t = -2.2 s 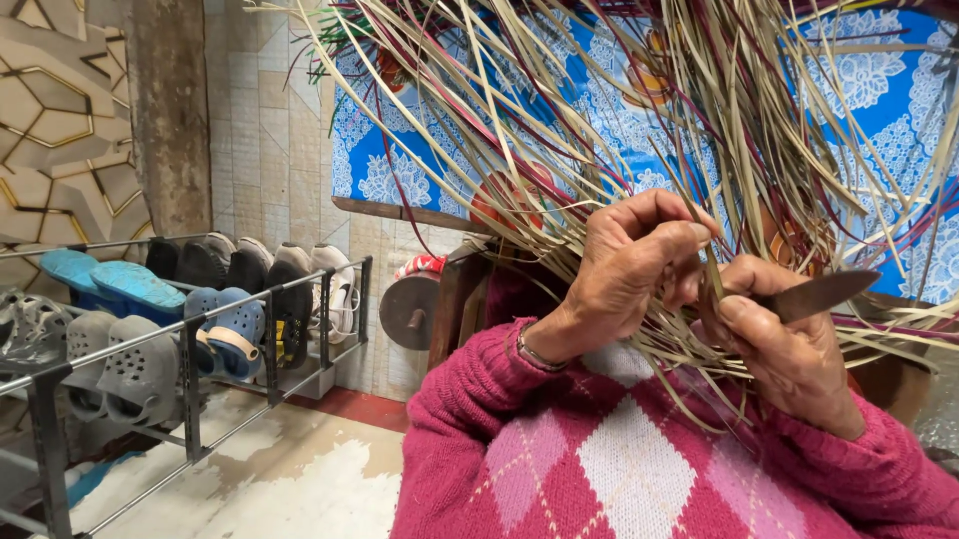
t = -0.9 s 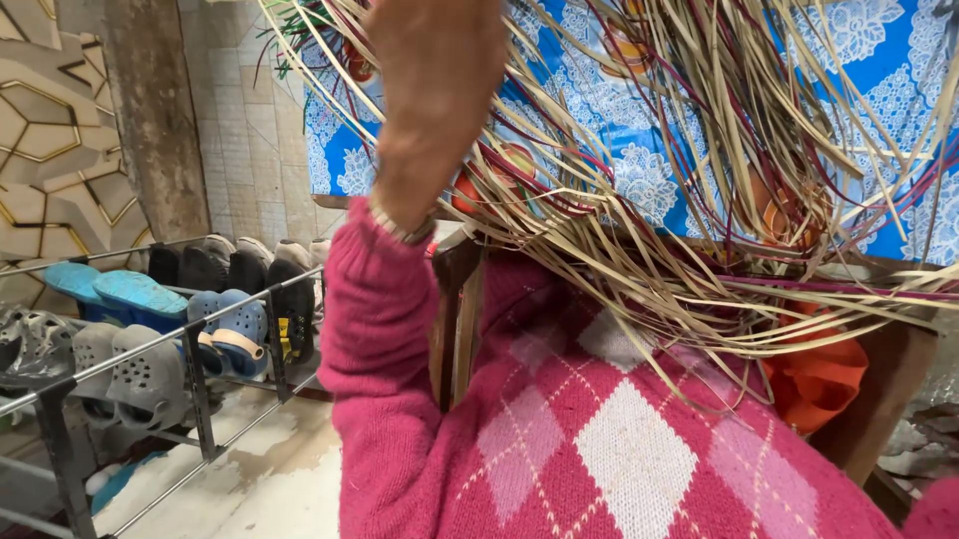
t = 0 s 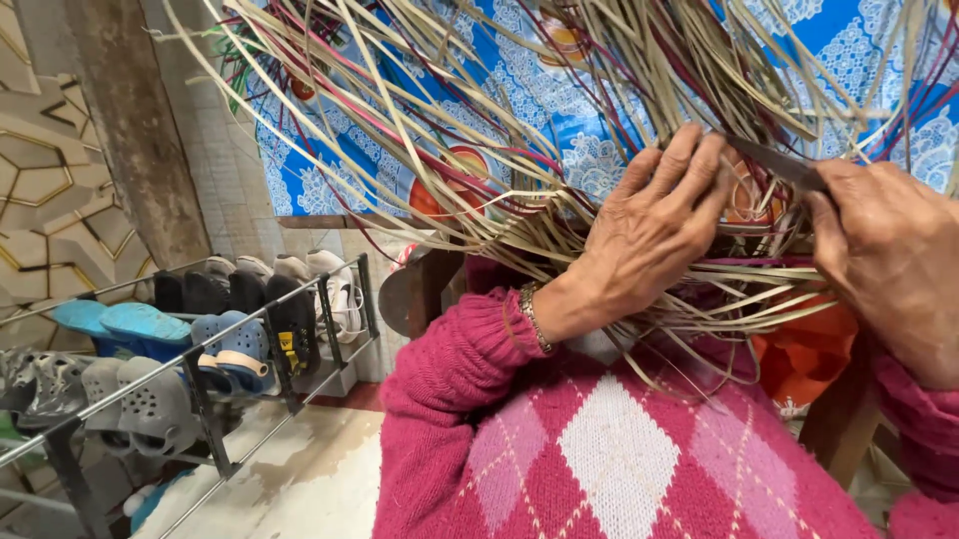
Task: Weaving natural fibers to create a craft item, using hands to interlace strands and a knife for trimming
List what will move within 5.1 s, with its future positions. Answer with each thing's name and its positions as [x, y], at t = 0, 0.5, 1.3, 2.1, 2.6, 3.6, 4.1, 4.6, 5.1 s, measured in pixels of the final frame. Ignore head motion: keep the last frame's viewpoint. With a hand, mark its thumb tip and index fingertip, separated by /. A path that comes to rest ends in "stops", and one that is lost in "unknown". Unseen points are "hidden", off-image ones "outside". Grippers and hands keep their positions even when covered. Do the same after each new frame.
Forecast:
small dark-bladed knife: [782, 166] [793, 157] [761, 171] hidden hidden [830, 200] hidden hidden hidden
long beige fiber strand: hidden hidden [737, 138] [773, 289] [588, 241] [724, 314] [528, 199] [123, 317] [584, 258]
left hand: [699, 201]/[730, 163] [754, 168]/[698, 157] [711, 209]/[717, 193] [561, 325]/[571, 332] [455, 315]/[532, 324] [492, 356]/[529, 352] [201, 320]/[214, 322] [245, 329]/[250, 312] [538, 282]/[550, 273]
right hand: [814, 190]/[808, 172] [822, 187]/[819, 164] [762, 194]/[778, 211] unknown

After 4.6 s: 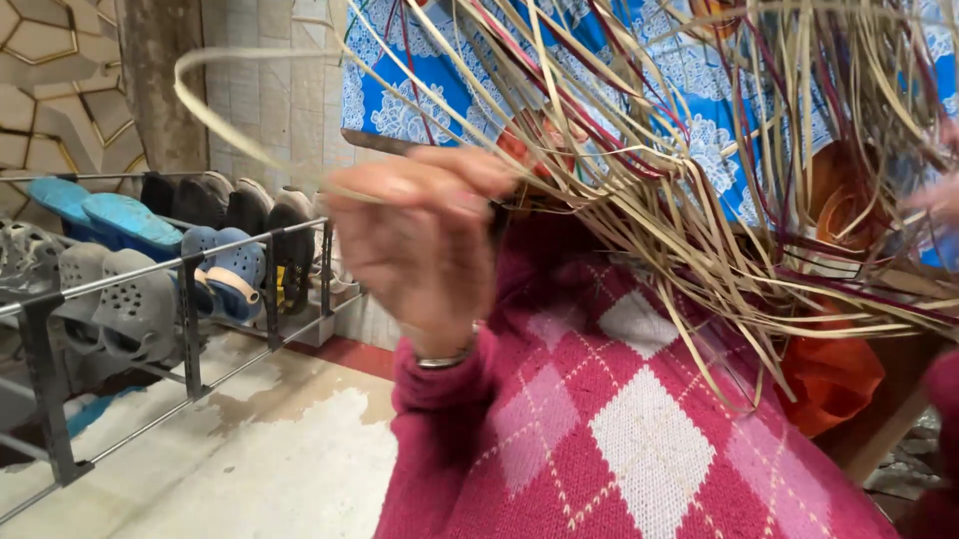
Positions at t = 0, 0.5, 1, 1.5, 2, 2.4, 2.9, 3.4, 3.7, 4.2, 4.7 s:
partly woven bundle of beige and magenta fibers: [637, 210] [637, 210] [637, 210] [637, 210] [601, 203] [609, 216] [631, 215] [620, 174] [652, 145] [703, 100] [708, 103]
long beige fiber strand: [285, 168] [715, 243] [756, 145] [723, 191] [837, 111] [707, 165] [698, 145] [773, 140] [821, 86] [863, 38] outside
left hand: [406, 220]/[412, 203] [658, 257]/[665, 252] [603, 301]/[601, 308] [482, 392]/[511, 402] [585, 267]/[591, 254] [569, 260]/[584, 255] [566, 265]/[565, 259] [585, 200]/[579, 191] [612, 158]/[609, 154] [653, 106]/[653, 116] [681, 112]/[682, 98]
right hand: [822, 263]/[806, 202] [734, 142]/[734, 158] outside outside [630, 220]/[610, 202] [614, 263]/[605, 249] [622, 275]/[631, 262] [608, 191]/[619, 183] [636, 136]/[660, 126] [691, 147]/[731, 43] [695, 100]/[697, 73]

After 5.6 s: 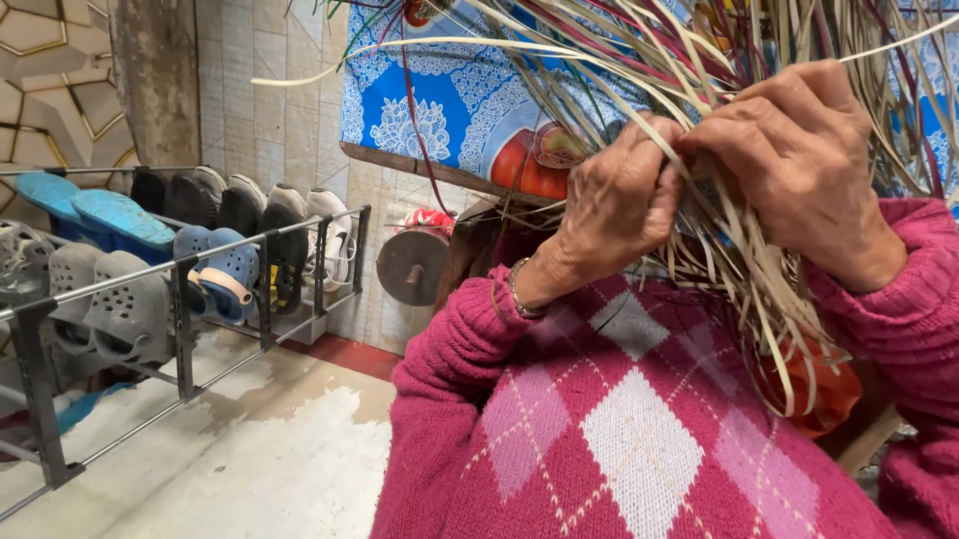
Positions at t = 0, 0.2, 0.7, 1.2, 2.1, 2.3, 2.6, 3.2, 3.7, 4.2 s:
partly woven bundle of beige and magenta fibers: [697, 147] [705, 144] [708, 166] [714, 160] [740, 179] [745, 187] [746, 188] [763, 191] [788, 187] [804, 176]
long beige fiber strand: [892, 45] [886, 44] [842, 93] [885, 60] [933, 68] hidden hidden hidden hidden hidden
left hand: [673, 162]/[680, 143] [678, 157]/[690, 131] [679, 155]/[686, 155] [687, 166]/[701, 139] [721, 205]/[724, 174] [737, 191]/[733, 172] [736, 198]/[725, 183] [736, 186]/[722, 200] [784, 176]/[754, 181] [841, 146]/[793, 159]
right hand: [691, 142]/[685, 122] [698, 141]/[705, 105] [728, 178]/[711, 160] [699, 143]/[712, 121] [749, 163]/[742, 136] [757, 166]/[772, 152] [778, 201]/[784, 173] [724, 277]/[737, 243] [724, 292]/[731, 249] [726, 281]/[749, 228]

